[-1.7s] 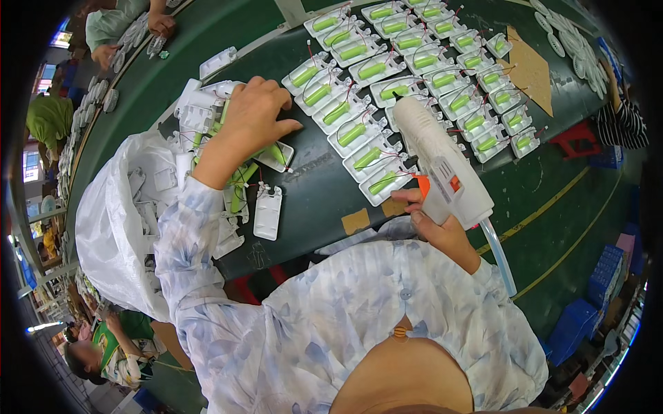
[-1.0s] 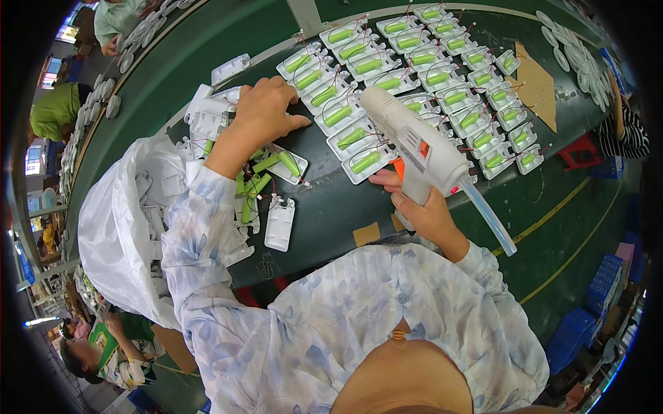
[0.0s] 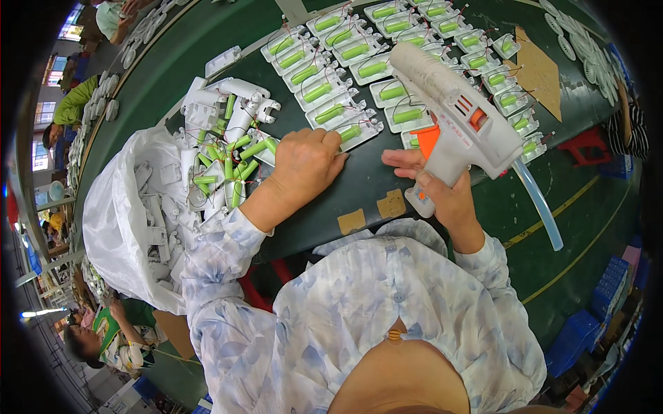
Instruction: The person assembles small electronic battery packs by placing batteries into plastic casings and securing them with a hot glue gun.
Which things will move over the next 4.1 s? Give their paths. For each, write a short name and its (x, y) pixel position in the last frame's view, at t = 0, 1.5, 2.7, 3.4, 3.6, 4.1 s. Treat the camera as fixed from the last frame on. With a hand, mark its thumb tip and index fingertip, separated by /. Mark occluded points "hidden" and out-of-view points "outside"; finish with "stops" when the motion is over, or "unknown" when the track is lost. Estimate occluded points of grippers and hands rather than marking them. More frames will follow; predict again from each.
white hot glue gun with orange trigger: (459, 116) (497, 124) (499, 111) (472, 113) (458, 117) (424, 102)
white plastic casing: (265, 212) (265, 212) hidden (264, 204) (298, 198) (318, 180)
white plastic casing: hidden hidden (224, 239) (224, 239) (224, 239) (238, 236)
left hand: (341, 157)/(330, 149) (297, 56)/(292, 46) (320, 163)/(305, 120) (273, 228)/(268, 220) (306, 225)/(303, 218) (232, 251)/(223, 230)
right hand: (419, 172)/(400, 149) (471, 179)/(443, 138) (478, 173)/(436, 155) (463, 183)/(437, 105) (446, 186)/(401, 163) (423, 180)/(391, 141)

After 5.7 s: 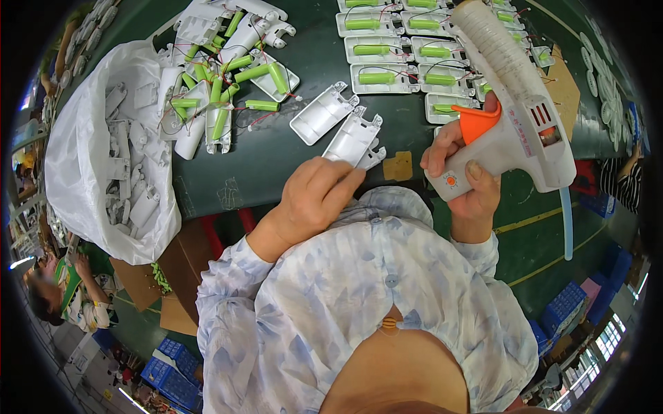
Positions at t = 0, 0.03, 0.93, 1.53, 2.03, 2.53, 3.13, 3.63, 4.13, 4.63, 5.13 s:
white hot glue gun with orange trigger: (515, 112) (514, 112) (511, 112) (477, 111) (429, 133) (412, 136) (427, 139) (430, 135) (428, 137) (442, 143) (439, 166)
white plastic casing: (352, 139) (349, 141) (355, 132) (334, 147) stops
green battery with wires: (279, 79) (279, 79) (279, 79) (274, 127) (272, 168) hidden hidden (319, 122) stops
green battery with wires: (262, 106) (262, 106) (262, 106) (262, 106) (262, 106) (262, 106) (262, 106) (262, 104) (262, 102) (278, 147) (281, 149)
left hand: (348, 183)/(358, 171) (349, 186)/(359, 174) (358, 157)/(354, 135) (280, 80)/(298, 66) (264, 152)/(267, 142) (286, 171)/(289, 159) (322, 112)/(331, 102) (296, 124)/(294, 112) (283, 119)/(272, 106) (262, 152)/(257, 148) (289, 151)/(278, 124)
right hand: (475, 169)/(442, 133) (475, 168)/(441, 132) (477, 165)/(447, 123) (469, 187)/(449, 121) (439, 198)/(418, 161) (425, 198)/(410, 170) (435, 200)/(417, 166) (431, 198)/(418, 162) (433, 194)/(419, 162) (446, 205)/(428, 168) (446, 221)/(433, 189)

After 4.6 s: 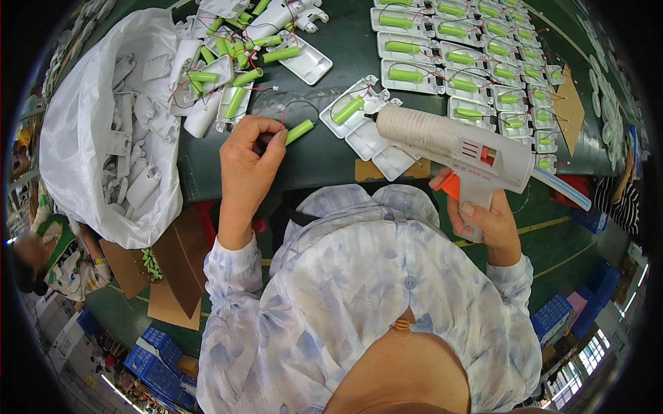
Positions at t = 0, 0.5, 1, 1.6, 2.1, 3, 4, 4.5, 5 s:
white hot glue gun with orange trigger: (464, 146) (456, 167) (468, 158) (465, 157) (466, 158) (467, 169) (466, 166) (474, 170) (480, 184)
white plastic casing: (306, 59) (306, 59) (306, 59) (306, 59) (306, 59) (306, 59) (297, 69) (295, 72) (291, 71)
green battery with wires: (298, 131) (302, 134) (271, 156) (254, 152) (264, 152) hidden (371, 132) stops
green battery with wires: (281, 54) (281, 54) (281, 54) (281, 54) (281, 54) (281, 54) (281, 54) (287, 55) (270, 151)
left hand: (280, 135)/(275, 130) (310, 137)/(302, 108) (258, 141)/(252, 104) (268, 156)/(252, 149) (270, 151)/(268, 138) (373, 122)/(378, 116) (291, 102)/(293, 90) (278, 59)/(275, 51) (269, 151)/(262, 141)
right hand: (464, 205)/(447, 168) (460, 221)/(448, 190) (469, 212)/(455, 178) (466, 213)/(450, 180) (466, 214)/(451, 177) (464, 225)/(452, 187) (461, 220)/(450, 192) (470, 224)/(455, 187) (478, 237)/(466, 193)

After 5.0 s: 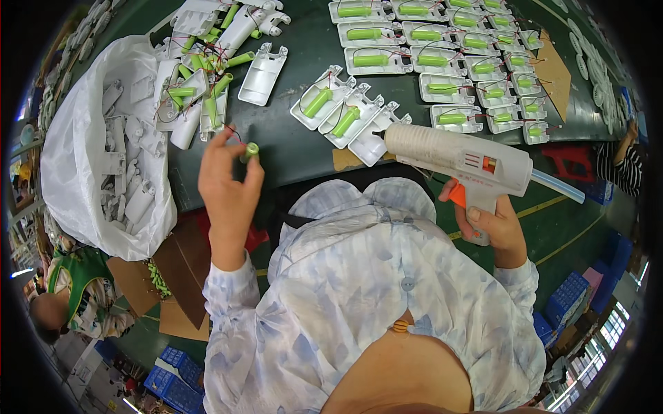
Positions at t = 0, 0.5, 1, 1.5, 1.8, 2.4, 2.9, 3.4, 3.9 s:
white hot glue gun with orange trigger: (466, 157) (463, 165) (464, 168) (462, 170) (462, 160) (460, 171) (494, 170) (496, 148) (478, 113)
white plastic casing: (349, 118) (349, 118) (349, 118) (349, 118) (349, 118) (350, 115) (387, 93) (380, 77) (380, 77)
white plastic casing: (374, 138) (374, 138) (374, 138) (374, 138) (374, 138) (377, 135) (400, 123) (393, 108) (393, 108)
green battery with wires: (346, 121) (346, 121) (346, 121) (346, 121) (346, 121) (346, 119) (383, 94) (377, 78) (377, 78)
green battery with wires: (250, 152) (292, 142) (336, 133) (379, 127) (372, 139) (373, 138) (393, 124) (390, 109) (390, 109)
left hand: (250, 153)/(241, 144) (272, 160)/(261, 145) (356, 138)/(364, 133) (370, 124)/(375, 120) (347, 167)/(347, 150) (359, 173)/(350, 149) (363, 146)/(369, 119) (352, 143)/(353, 122) (258, 109)/(254, 94)
right hand: (471, 213)/(454, 170) (463, 219)/(451, 188) (466, 219)/(450, 188) (462, 222)/(451, 187) (461, 210)/(449, 184) (461, 222)/(449, 189) (490, 221)/(471, 186) (501, 212)/(469, 168) (478, 185)/(446, 135)

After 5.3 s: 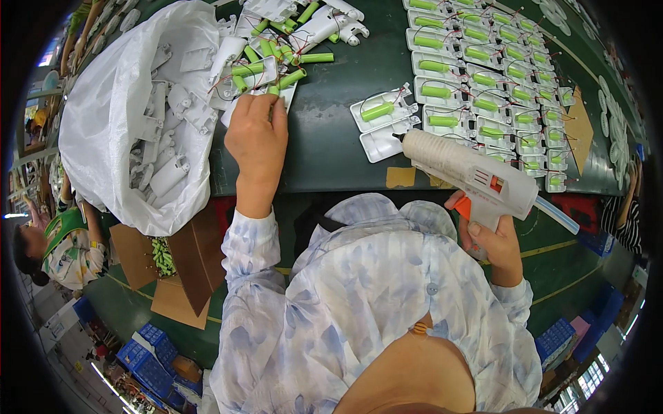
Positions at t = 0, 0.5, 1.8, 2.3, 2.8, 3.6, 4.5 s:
white hot glue gun with orange trigger: (477, 174) (471, 182) (469, 185) (471, 178) (469, 183) (503, 169) (505, 143)
white plastic casing: (382, 109) (382, 109) (382, 109) (382, 109) (381, 107) (362, 79) outside
white plastic casing: (385, 141) (385, 141) (385, 141) (382, 141) (381, 137) (369, 114) outside
green battery with wires: (377, 111) (377, 111) (377, 111) (377, 111) (375, 109) (355, 83) outside
green battery with wires: (272, 93) (326, 148) hidden (384, 141) (384, 139) (370, 114) outside
left hand: (279, 103)/(273, 101) (314, 147)/(312, 140) (389, 133)/(398, 126) (364, 163)/(361, 143) (362, 163)/(360, 141) (342, 137)/(342, 112) outside
right hand: (471, 226)/(462, 188) (468, 231)/(459, 200) (463, 233)/(458, 196) (464, 225)/(455, 200) (465, 230)/(456, 206) (494, 222)/(475, 186) (500, 195)/(478, 159)

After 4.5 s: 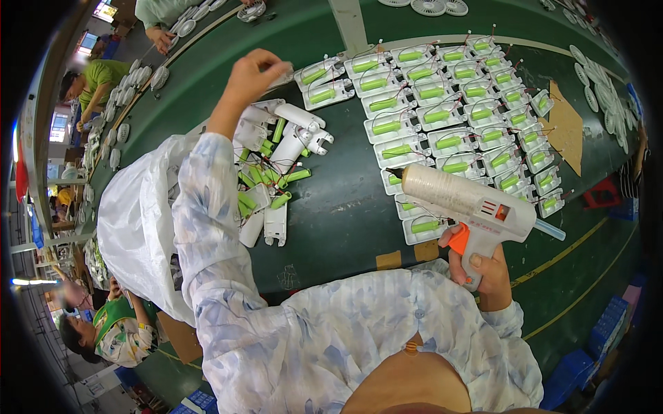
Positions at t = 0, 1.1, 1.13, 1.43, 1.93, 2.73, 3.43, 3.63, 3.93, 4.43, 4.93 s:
white plastic casing: (280, 77) (292, 122) (296, 125) (314, 138) (301, 149) (289, 144) (290, 112) (324, 99) (341, 113) (330, 116) (330, 116)
white plastic casing: hidden hidden hidden (307, 193) (307, 193) (297, 176) (302, 145) (332, 127) (346, 136) (339, 134) (339, 134)
white plastic casing: (298, 116) (326, 146) (330, 150) (348, 178) (346, 182) (346, 182) (346, 182) (346, 182) (346, 182) (351, 177) (355, 173)
left hand: (288, 74)/(281, 69) (288, 127)/(281, 122) (291, 130)/(284, 124) (308, 144)/(301, 132) (300, 158)/(289, 150) (278, 162)/(279, 163) (276, 135)/(278, 133) (307, 116)/(308, 114) (325, 128)/(325, 125) (343, 177)/(337, 156) (338, 166)/(336, 155)
right hand: (474, 259)/(453, 227) (472, 268)/(450, 237) (472, 268)/(450, 237) (471, 272)/(450, 241) (475, 270)/(455, 237) (473, 268)/(452, 235) (477, 262)/(454, 231) (475, 259)/(452, 229) (477, 262)/(455, 231) (472, 262)/(451, 226) (475, 267)/(453, 229)

